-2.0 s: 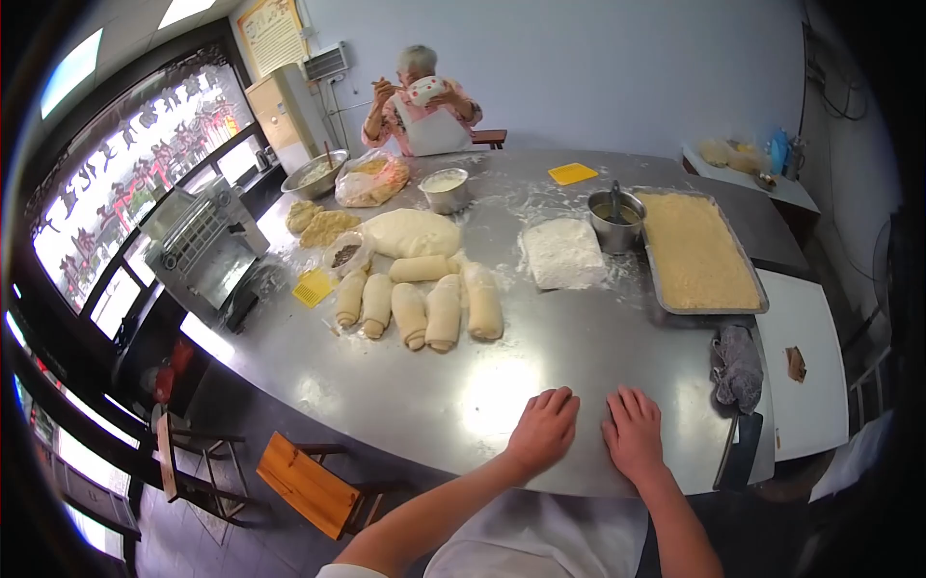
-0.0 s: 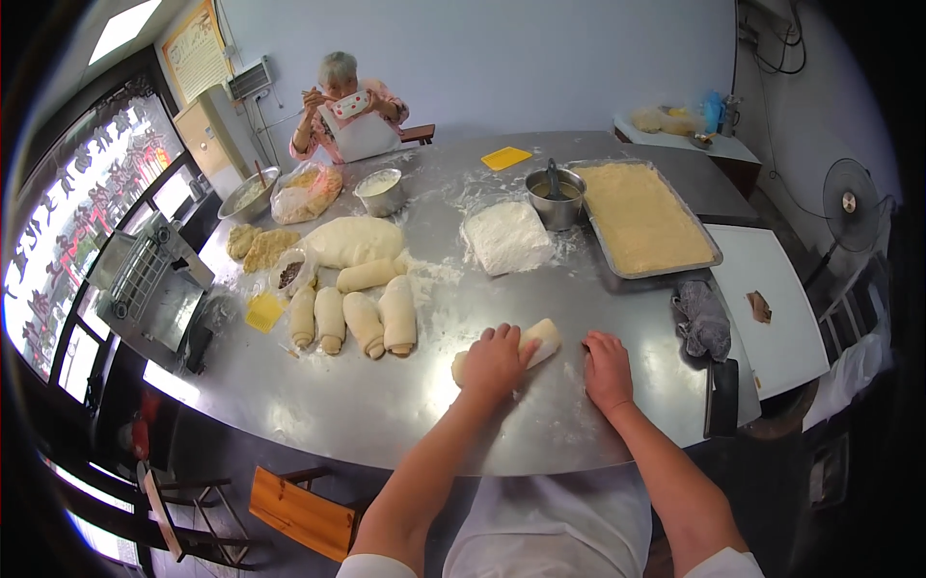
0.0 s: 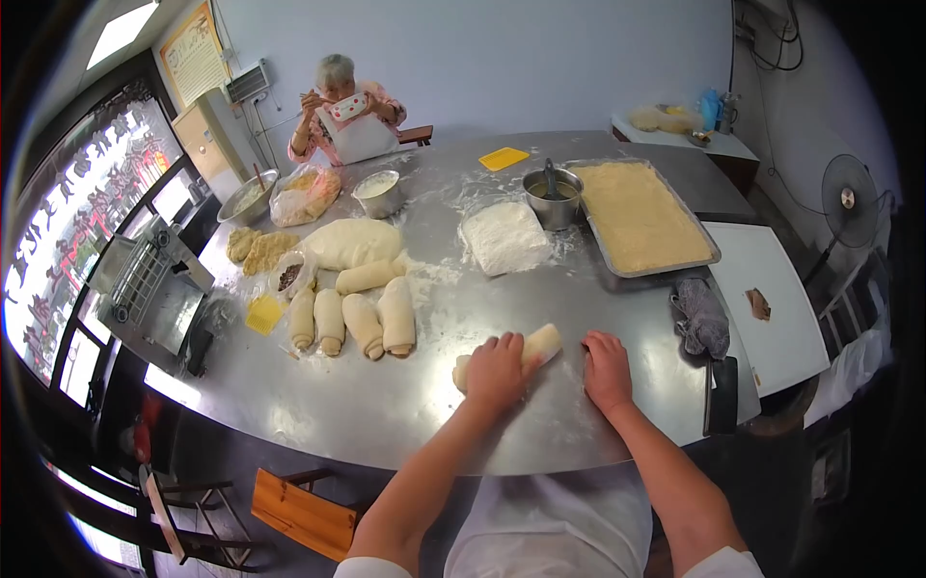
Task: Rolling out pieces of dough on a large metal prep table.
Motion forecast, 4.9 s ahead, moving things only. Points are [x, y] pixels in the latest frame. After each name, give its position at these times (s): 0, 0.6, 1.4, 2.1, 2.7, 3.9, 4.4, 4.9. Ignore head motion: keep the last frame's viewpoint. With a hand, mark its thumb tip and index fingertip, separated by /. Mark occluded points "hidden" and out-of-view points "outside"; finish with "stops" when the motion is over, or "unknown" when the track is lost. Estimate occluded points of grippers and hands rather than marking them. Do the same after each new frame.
rolled dough log: [508, 358] [535, 419] [545, 389] [538, 422] [547, 433] [543, 389] [544, 400] [544, 400]
left hand: [542, 375]/[533, 352] [533, 418]/[521, 387] [527, 418]/[520, 381] [539, 443]/[533, 403] [527, 452]/[534, 433] [498, 407]/[499, 385] [465, 286]/[424, 269] [506, 367]/[517, 339]
right hand: [596, 355]/[593, 344] [536, 423]/[542, 393] [580, 405]/[573, 378] [550, 441]/[557, 401] [561, 455]/[558, 439] [593, 394]/[589, 377] [614, 360]/[623, 328] [616, 361]/[624, 333]

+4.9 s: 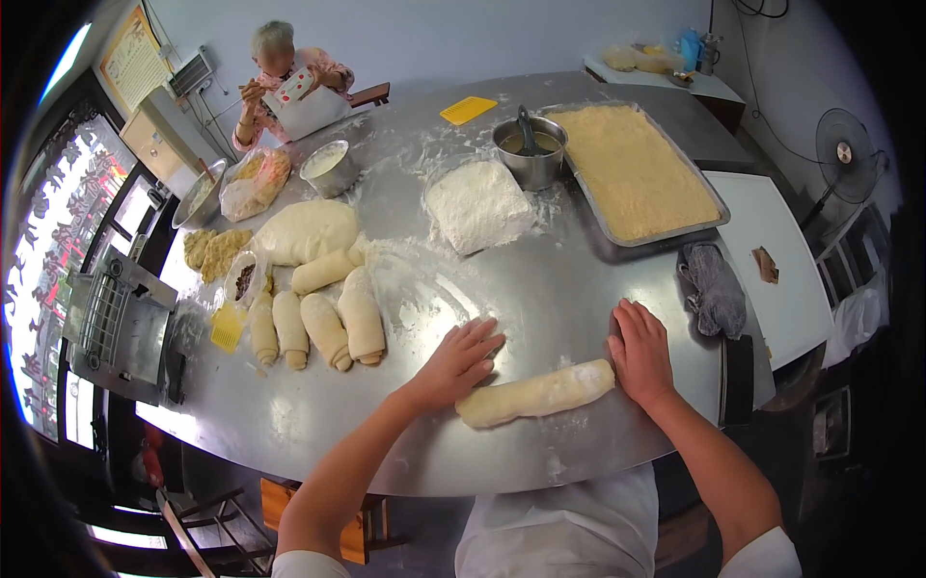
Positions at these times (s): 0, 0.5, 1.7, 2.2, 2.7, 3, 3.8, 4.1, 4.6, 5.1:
rolled dough log: [537, 396] [541, 392] [513, 382] [530, 345] [527, 372] [536, 401] [524, 385] [538, 387] [548, 370] [530, 388]
left hand: [489, 364]/[497, 328] [565, 416]/[553, 372] [514, 392]/[495, 365] [520, 383]/[513, 345] [523, 370]/[501, 341] [530, 428]/[505, 391] [533, 397]/[503, 356] [565, 409]/[554, 369] [562, 398]/[555, 361] [506, 406]/[485, 373]
right hand: [614, 343]/[622, 311] [614, 335]/[620, 310] [515, 394]/[518, 362] [560, 377]/[561, 346] [546, 346]/[543, 314] [544, 413]/[545, 378] [561, 400]/[551, 365] [578, 398]/[578, 371] [608, 375]/[613, 350] [560, 381]/[556, 348]

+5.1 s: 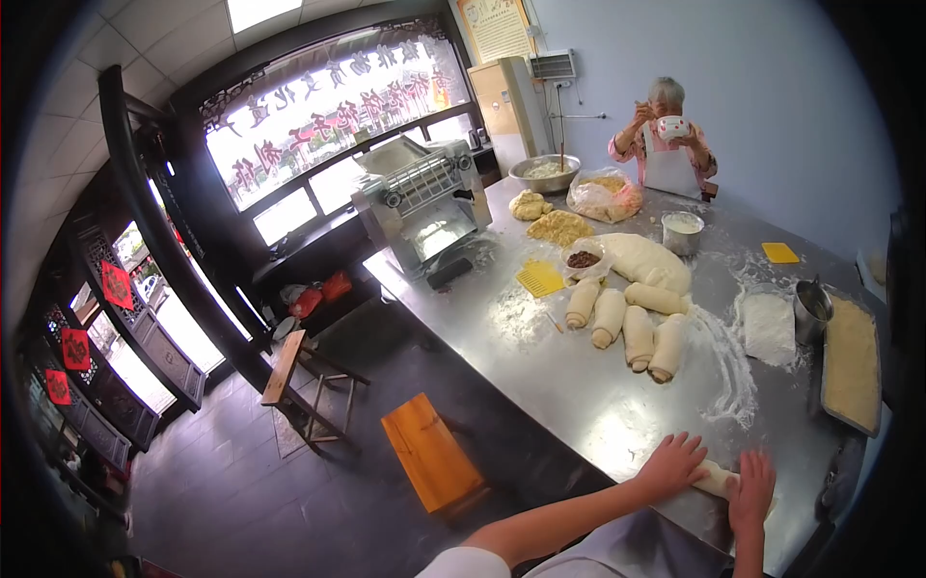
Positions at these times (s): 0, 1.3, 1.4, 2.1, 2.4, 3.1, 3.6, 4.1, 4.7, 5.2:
rolled dough log: [712, 478] [713, 486] [717, 485] [700, 503] [722, 457] [712, 470] stops
left hand: [697, 476]/[704, 444] [724, 513]/[742, 488] [724, 512]/[742, 488] [689, 510]/[706, 479] [703, 467]/[713, 441] [623, 411]/[626, 388] [633, 416]/[631, 389] [649, 417]/[647, 389] [644, 411]/[639, 385] [640, 407]/[635, 385]
right hand: [732, 486]/[751, 459] [737, 516]/[759, 493] [741, 516]/[762, 492] [710, 519]/[737, 493] [732, 482]/[751, 471] [739, 455]/[758, 424] [697, 370]/[723, 338] [714, 334]/[714, 316] [769, 432]/[770, 410] [757, 458]/[763, 443]

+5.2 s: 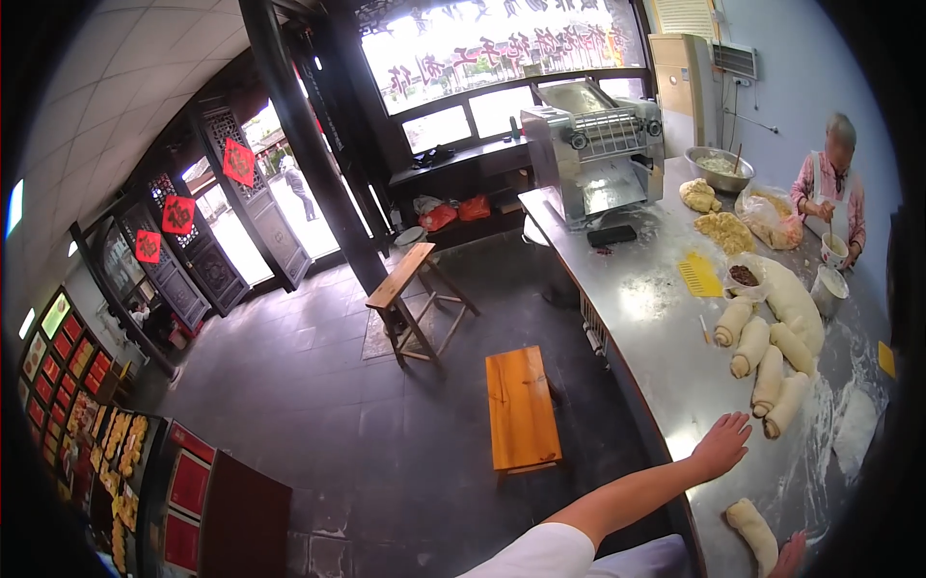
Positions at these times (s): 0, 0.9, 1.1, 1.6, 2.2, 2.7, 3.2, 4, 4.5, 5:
rolled dough log: [760, 545] [774, 534] [761, 548] [751, 573] [760, 574] outside [754, 567] [759, 575] [758, 566] [765, 558]
left hand: [742, 450]/[747, 426] [753, 515]/[768, 498] [738, 541]/[762, 512] outside/[760, 569] outside/[757, 563] [707, 562]/[736, 534] [717, 531]/[748, 500] unknown
right hand: [782, 555]/[793, 543] [775, 570]/[787, 559] outside/[779, 571] outside outside [727, 574]/[755, 559] outside/[761, 566] unknown

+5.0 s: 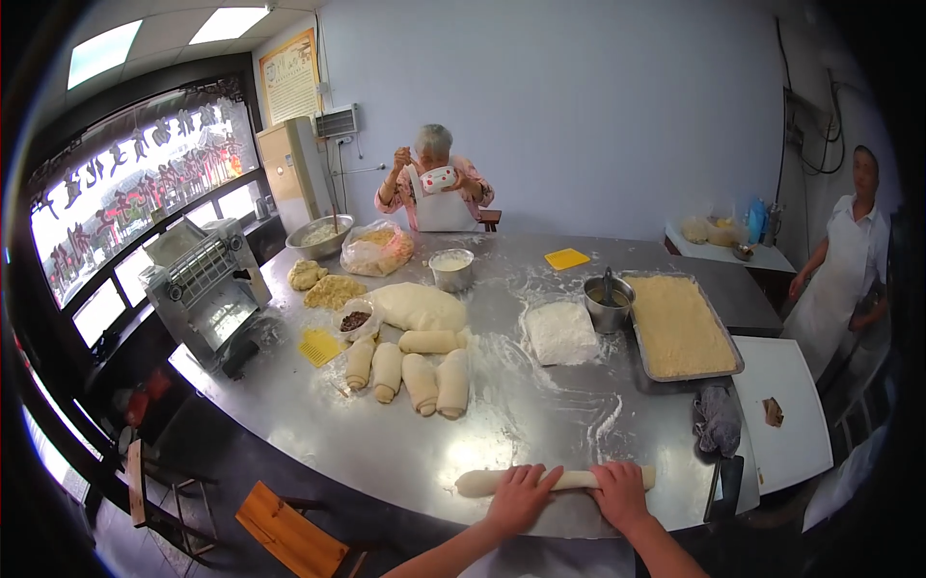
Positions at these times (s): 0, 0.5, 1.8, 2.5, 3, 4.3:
left hand: [554, 496]/[560, 470] [507, 493]/[499, 471] [594, 502]/[590, 483] [598, 486]/[590, 456] [586, 476]/[579, 455] [499, 497]/[495, 472]
right hand: [582, 499]/[596, 474] [550, 488]/[567, 456] [596, 497]/[603, 478] [597, 485]/[606, 466] [598, 465]/[609, 445] [584, 498]/[600, 468]

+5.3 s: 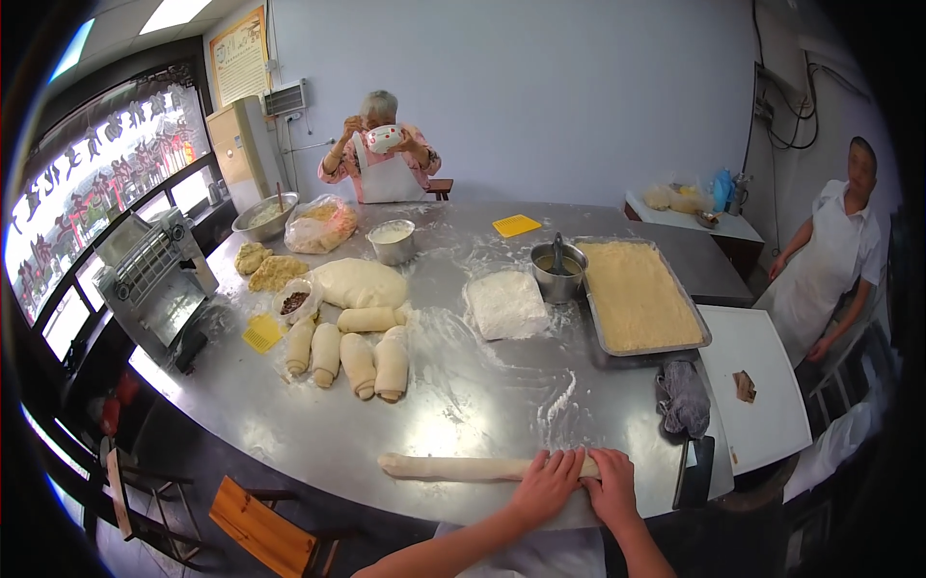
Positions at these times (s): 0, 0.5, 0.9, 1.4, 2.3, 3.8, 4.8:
rolled dough log: [499, 470] [502, 472] [498, 465] [492, 468] [485, 454] [500, 449] [498, 448]
left hand: [579, 479]/[581, 448] [575, 478]/[581, 449] [506, 512]/[509, 484] [424, 480]/[409, 441] [446, 483]/[438, 435] [601, 447]/[592, 427] [603, 423]/[577, 403]
right hand: [585, 481]/[590, 454] [587, 478]/[592, 453] [581, 484]/[598, 451] [567, 481]/[583, 444] [562, 474]/[574, 443] [633, 427]/[633, 418] [639, 426]/[635, 416]

